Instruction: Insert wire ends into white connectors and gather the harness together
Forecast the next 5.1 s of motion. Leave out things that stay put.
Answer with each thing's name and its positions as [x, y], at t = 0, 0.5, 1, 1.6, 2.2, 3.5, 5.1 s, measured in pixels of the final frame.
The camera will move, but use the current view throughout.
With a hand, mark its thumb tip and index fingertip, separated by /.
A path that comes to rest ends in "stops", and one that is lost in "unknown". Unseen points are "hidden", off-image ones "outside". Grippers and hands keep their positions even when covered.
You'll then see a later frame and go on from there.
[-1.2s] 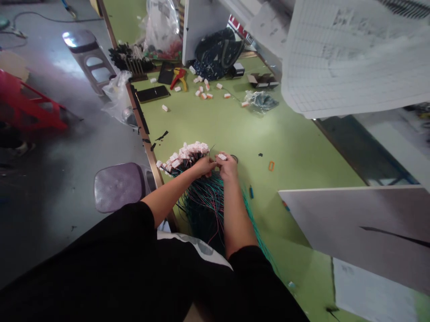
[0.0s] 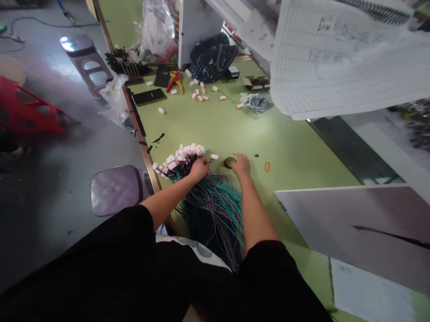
black tape roll: [229, 163] [217, 166] [214, 170] [213, 170] [216, 170] [210, 168] [207, 161]
white connector with wires: [214, 157] [215, 157] [214, 157] [212, 155] [211, 156] [212, 157] [217, 166]
right hand: [231, 163]/[229, 155] [220, 167]/[223, 164] [216, 174]/[214, 169] [216, 175]/[216, 173] [216, 174]/[215, 173] [211, 165]/[212, 169] [210, 166]/[208, 167]

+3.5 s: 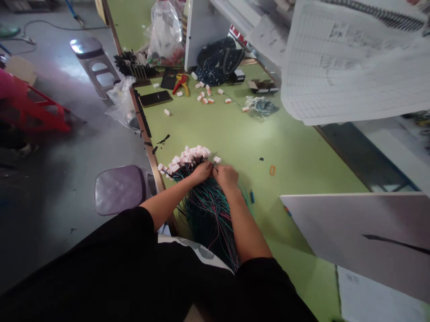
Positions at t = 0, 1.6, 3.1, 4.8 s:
black tape roll: [214, 170] [212, 163] hidden [268, 191]
white connector with wires: [217, 159] [222, 169] hidden hidden
left hand: [211, 167]/[211, 170] [221, 170]/[216, 162] [213, 169]/[213, 171] unknown

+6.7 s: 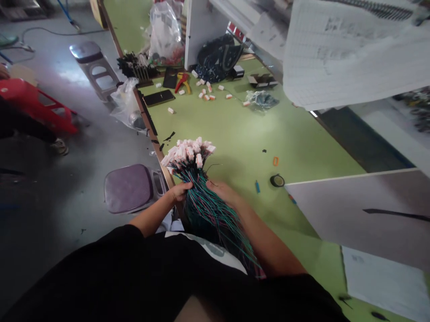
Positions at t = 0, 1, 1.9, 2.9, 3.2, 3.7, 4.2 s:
wire harness bundle with white connectors: [205, 199] [222, 199] [235, 203] [212, 213] [212, 215] [221, 216] [233, 221]
black tape roll: [277, 181] [277, 181] [276, 178] [221, 179] [224, 180] [225, 175] hidden
left hand: [195, 186]/[199, 180] [204, 182]/[204, 178] [213, 176]/[214, 177] [218, 178]/[218, 175] [218, 175]/[217, 175] [221, 181]/[216, 177] [234, 193]/[226, 174]

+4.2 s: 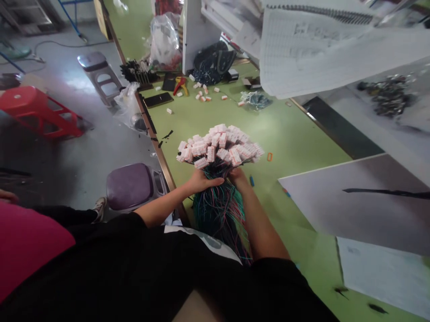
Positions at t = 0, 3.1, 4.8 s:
wire harness bundle with white connectors: [217, 192] [205, 189] hidden
left hand: [224, 180]/[219, 164] [213, 176]/[201, 176] unknown

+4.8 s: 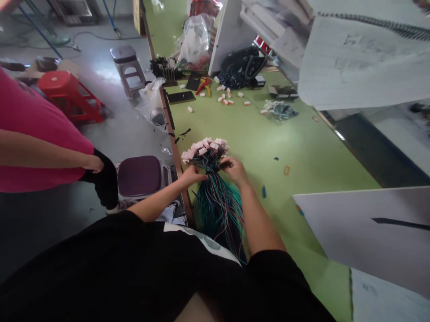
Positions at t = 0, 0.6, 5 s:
wire harness bundle with white connectors: hidden [221, 198] [256, 303]
black tape roll: [225, 165] [228, 167] [293, 245]
right hand: [219, 166]/[219, 163] [229, 170]/[220, 167] outside

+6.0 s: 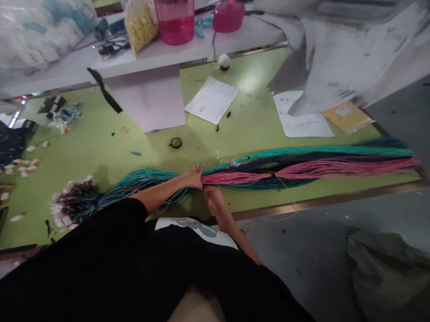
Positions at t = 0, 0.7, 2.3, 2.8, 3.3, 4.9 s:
wire harness bundle with white connectors: [204, 178] [202, 175] [206, 190] stops
left hand: [202, 190]/[204, 175] [198, 184]/[198, 179] [201, 195]/[202, 190] [200, 194]/[200, 189] [199, 194]/[197, 190] [202, 197]/[208, 185]

